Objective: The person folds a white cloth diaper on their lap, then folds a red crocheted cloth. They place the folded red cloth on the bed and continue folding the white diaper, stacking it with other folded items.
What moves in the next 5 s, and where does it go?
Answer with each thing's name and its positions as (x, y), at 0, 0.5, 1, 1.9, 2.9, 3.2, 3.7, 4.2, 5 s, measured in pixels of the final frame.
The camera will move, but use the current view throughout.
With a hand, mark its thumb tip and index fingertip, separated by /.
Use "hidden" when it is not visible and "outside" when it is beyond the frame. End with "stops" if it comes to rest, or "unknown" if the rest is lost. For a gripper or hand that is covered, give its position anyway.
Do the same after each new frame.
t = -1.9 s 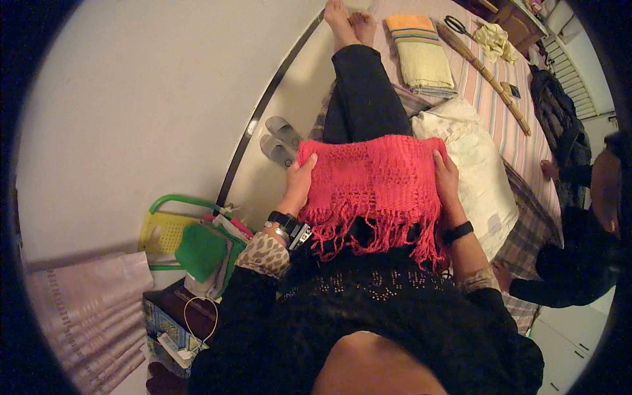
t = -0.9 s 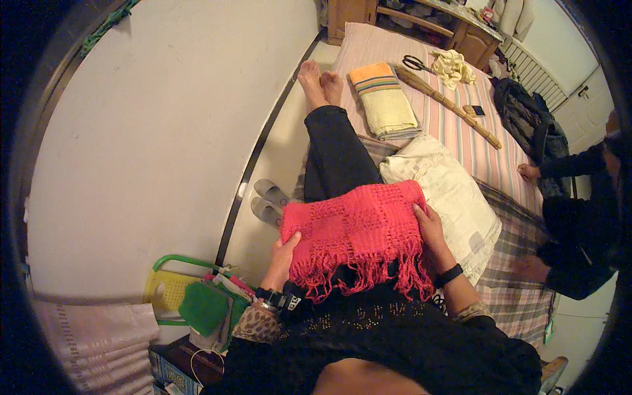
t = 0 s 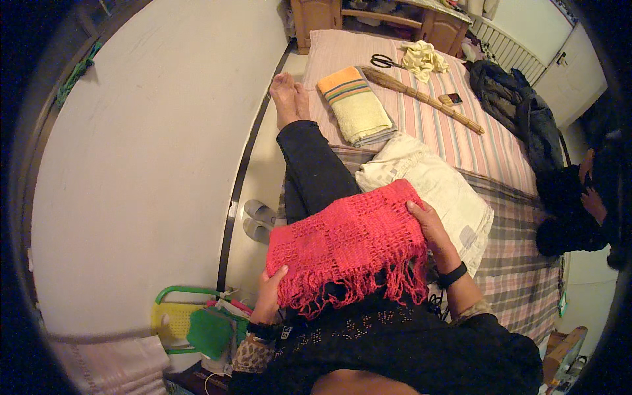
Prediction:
red crocheted fringed cloth: (348, 240) (353, 234) (370, 224) (417, 144) (358, 28) (348, 95) (343, 106) stops
white patterned cloth diaper: (436, 192) (436, 192) (436, 192) (436, 192) (436, 192) (436, 192) (436, 192) (436, 192) (424, 202)
left hand: (286, 266)/(284, 256) (281, 253)/(280, 243) (285, 253)/(287, 241) (312, 265)/(314, 257) (315, 263)/(320, 261) (315, 263)/(319, 262) (315, 261)/(319, 260) (314, 259)/(317, 258) (312, 257)/(316, 255)
right hand: (409, 203)/(400, 199) (422, 206)/(411, 200) (437, 198)/(419, 183) (499, 128)/(475, 117) (411, 40)/(404, 33) (380, 128)/(375, 128) (382, 129)/(378, 131) (426, 233)/(437, 207) (424, 240)/(421, 218)

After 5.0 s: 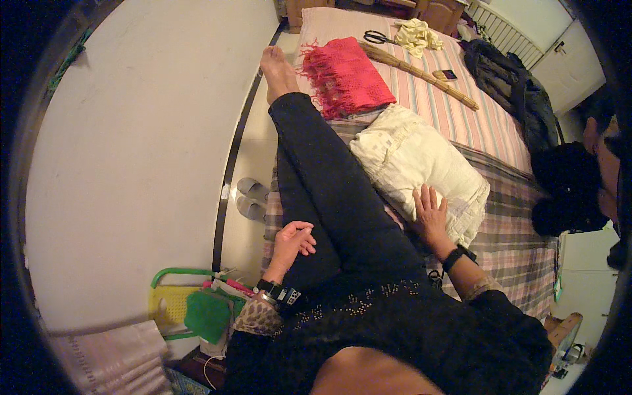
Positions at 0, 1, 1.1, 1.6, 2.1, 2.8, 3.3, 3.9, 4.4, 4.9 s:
white patterned cloth diaper: (420, 173) (366, 163) (332, 198) (343, 200) (365, 167) (366, 143) (359, 175) (361, 179) (368, 171) (363, 186)
left hand: (308, 229)/(311, 227) (281, 218)/(301, 213) (268, 226)/(287, 211) (259, 228)/(270, 214) (279, 237)/(291, 222) (231, 150)/(246, 143) (284, 174)/(292, 174) (288, 216)/(284, 202) (281, 223)/(274, 206) (314, 231)/(302, 212)
right hand: (420, 212)/(416, 189) (414, 232)/(403, 215) (388, 262)/(375, 255) (409, 249)/(391, 231) (441, 131)/(433, 115) (514, 86)/(501, 74) (463, 192)/(456, 195) (464, 163)/(462, 158) (487, 133)/(489, 120) (441, 176)/(446, 163)

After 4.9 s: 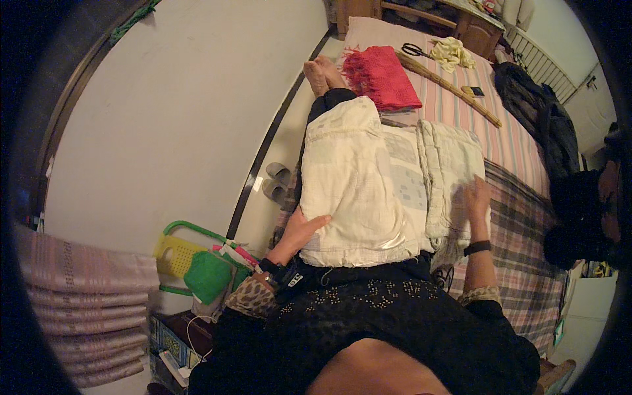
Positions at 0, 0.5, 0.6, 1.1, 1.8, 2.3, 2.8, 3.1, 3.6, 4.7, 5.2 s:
white patterned cloth diaper: (387, 185) (384, 189) (377, 186) (355, 187) (373, 183) (417, 188) (416, 184) (412, 176) (360, 178) (358, 173) (396, 174)
left hand: (329, 218)/(320, 198) (285, 187)/(279, 173) (291, 188)/(287, 169) (265, 179)/(272, 167) (286, 170)/(288, 155) (331, 222)/(325, 193) (381, 198)/(374, 184) (357, 160)/(354, 145) (277, 204)/(258, 171) (314, 180)/(323, 175) (315, 175)/(323, 168)
right hand: (468, 187)/(474, 174) (308, 210)/(308, 177) (290, 241)/(279, 211) (327, 160)/(318, 178) (316, 156)/(311, 149) (481, 188)/(487, 181) (462, 199)/(474, 180) (486, 164)/(495, 142) (411, 161)/(417, 141) (403, 180)/(410, 150) (509, 205)/(516, 196)

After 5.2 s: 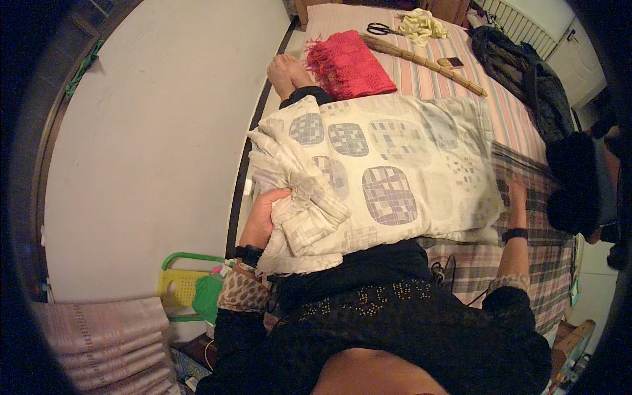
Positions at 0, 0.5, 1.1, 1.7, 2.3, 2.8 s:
white patterned cloth diaper: (373, 173) (369, 171) (360, 181) (361, 170) (396, 174) (392, 174)
left hand: (288, 191)/(297, 180) (363, 202)/(358, 165) (252, 228)/(245, 219) (250, 225)/(251, 213) (316, 195)/(312, 191) (323, 177)/(321, 166)
right hand: (506, 179)/(512, 168) (392, 159)/(378, 158) (418, 159)/(408, 153) (452, 129)/(448, 104) (459, 174)/(466, 157) (416, 171)/(415, 154)

